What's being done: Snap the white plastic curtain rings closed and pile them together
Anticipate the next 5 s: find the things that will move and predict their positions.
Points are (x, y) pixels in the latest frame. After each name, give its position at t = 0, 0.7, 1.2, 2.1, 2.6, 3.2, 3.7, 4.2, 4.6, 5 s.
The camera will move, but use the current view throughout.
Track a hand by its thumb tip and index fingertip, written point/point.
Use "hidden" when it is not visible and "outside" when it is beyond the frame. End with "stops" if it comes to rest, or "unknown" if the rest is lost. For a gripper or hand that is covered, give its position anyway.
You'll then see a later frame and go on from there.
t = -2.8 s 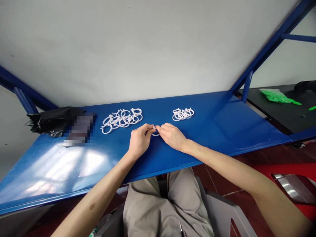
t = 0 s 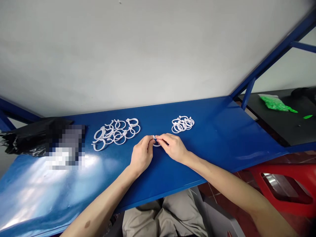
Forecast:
white plastic curtain ring: (157, 141) (182, 122) hidden hidden hidden hidden hidden hidden hidden hidden
white plastic curtain ring: (135, 129) (137, 129) (147, 133) (159, 136) (157, 141) (172, 127) hidden hidden hidden hidden
white plastic curtain ring: hidden hidden hidden hidden hidden (147, 143) (151, 141) (157, 138) stops
left hand: (152, 140)/(155, 140) (139, 135)/(138, 132) (149, 137)/(148, 137) (154, 139)/(154, 136) (153, 138)/(154, 140) (144, 140)/(151, 133) (146, 137)/(145, 140) (152, 140)/(150, 142) (154, 139)/(154, 136) (154, 140)/(155, 138)
right hand: (158, 140)/(154, 140) (183, 119)/(181, 118) (166, 130)/(162, 126) (162, 134)/(160, 132) (159, 138)/(156, 139) (174, 123)/(170, 122) (183, 117)/(182, 114) (159, 137)/(158, 137) (159, 136)/(158, 135) (159, 137)/(157, 138)

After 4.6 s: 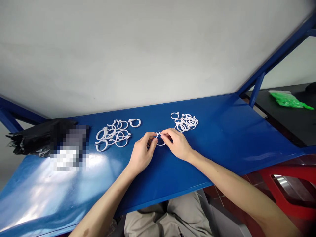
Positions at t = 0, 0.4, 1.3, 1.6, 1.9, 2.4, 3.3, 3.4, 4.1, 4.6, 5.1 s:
white plastic curtain ring: (160, 140) (160, 141) (170, 128) (177, 123) (170, 119) stops
white plastic curtain ring: (135, 122) (135, 122) (140, 127) (141, 128) (144, 131) (162, 136) (158, 139) (159, 140) (180, 121) hidden hidden
white plastic curtain ring: (135, 122) (135, 122) (136, 122) (142, 127) (147, 131) (146, 131) (146, 131) (146, 131) (147, 131) (150, 132) (155, 130)
left hand: (156, 139)/(157, 136) (156, 140)/(158, 139) (149, 132)/(143, 121) (147, 134)/(147, 127) (143, 133)/(148, 129) (163, 145)/(167, 144) (156, 138)/(155, 136) (155, 138)/(156, 137) (153, 137)/(150, 131) (150, 137)/(150, 137) (154, 139)/(156, 137)
right hand: (162, 136)/(160, 136) (162, 137)/(160, 138) (172, 124)/(169, 124) (181, 120)/(178, 117) (181, 120)/(178, 116) (163, 133)/(162, 140) (162, 138)/(156, 133) (162, 139)/(156, 136) (180, 121)/(176, 117) (182, 120)/(180, 116) (163, 134)/(160, 129)

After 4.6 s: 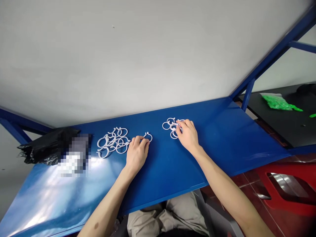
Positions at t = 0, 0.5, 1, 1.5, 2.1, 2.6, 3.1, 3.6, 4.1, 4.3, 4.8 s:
white plastic curtain ring: (148, 138) (152, 136) (154, 141) (154, 145) (159, 142) hidden hidden hidden hidden hidden hidden
white plastic curtain ring: hidden hidden hidden hidden hidden (128, 140) (146, 147) (154, 147) (155, 148) (155, 149) (165, 136)
left hand: (148, 142)/(148, 142) (152, 145)/(153, 143) (151, 141)/(150, 137) (152, 144)/(154, 144) (146, 141)/(144, 136) (129, 144)/(130, 139) (148, 146)/(151, 142) (152, 145)/(152, 143) (153, 146)/(154, 144) (153, 147)/(154, 146) (140, 141)/(140, 134)
right hand: (178, 126)/(175, 121) (159, 140)/(157, 136) (158, 140)/(153, 135) (158, 144)/(153, 139) (162, 139)/(158, 135) (185, 124)/(186, 122) (160, 144)/(157, 138) (159, 145)/(153, 143) (159, 147)/(152, 145) (159, 148)/(152, 147) (168, 134)/(163, 130)

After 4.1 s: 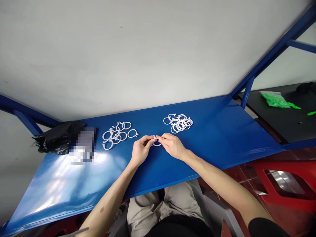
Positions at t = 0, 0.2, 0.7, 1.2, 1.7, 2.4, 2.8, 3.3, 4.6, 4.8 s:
white plastic curtain ring: (157, 141) (157, 143) (166, 131) hidden hidden hidden hidden hidden hidden hidden
white plastic curtain ring: (132, 134) (132, 134) (136, 134) (140, 135) (147, 136) (154, 139) (155, 142) (161, 132) hidden hidden
left hand: (155, 139)/(155, 138) (155, 140)/(156, 140) (143, 135)/(142, 128) (140, 137)/(141, 133) (149, 137)/(149, 133) (153, 137)/(154, 135) (152, 140)/(156, 141) (149, 135)/(147, 128) (153, 137)/(151, 134) (152, 135)/(151, 130)
right hand: (160, 141)/(154, 139) (160, 141)/(154, 141) (169, 128)/(165, 125) (174, 120)/(173, 121) (174, 122)/(172, 121) (159, 138)/(154, 135) (158, 142)/(155, 141) (163, 129)/(160, 126) (159, 134)/(156, 132) (159, 135)/(154, 130)

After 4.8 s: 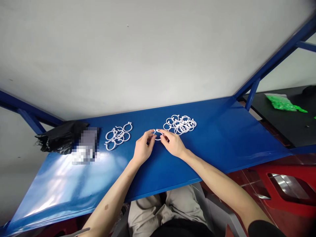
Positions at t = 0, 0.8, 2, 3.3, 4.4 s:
white plastic curtain ring: (128, 127) (128, 127) (154, 133) (157, 138) (181, 124)
left hand: (155, 136)/(154, 131) (154, 139)/(157, 137) (154, 138)/(153, 140) (154, 138)/(156, 134) (126, 133)/(126, 131)
right hand: (161, 136)/(157, 131) (159, 141)/(154, 137) (161, 135)/(160, 135) (160, 138)/(155, 135) (179, 121)/(178, 117)

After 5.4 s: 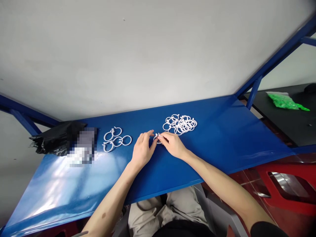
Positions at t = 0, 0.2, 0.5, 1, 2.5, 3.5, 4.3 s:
white plastic curtain ring: (126, 140) (126, 140) (126, 140) (126, 140) (158, 138) (157, 139) (181, 115)
left hand: (156, 139)/(155, 132) (153, 138)/(153, 134) (153, 138)/(154, 133) (154, 140)/(157, 133) (160, 144)/(159, 147) (153, 138)/(156, 136) (125, 133)/(121, 129)
right hand: (159, 136)/(159, 142) (158, 138)/(157, 133) (160, 137)/(155, 134) (159, 140)/(154, 140) (161, 136)/(160, 135) (160, 139)/(156, 137) (182, 111)/(180, 111)

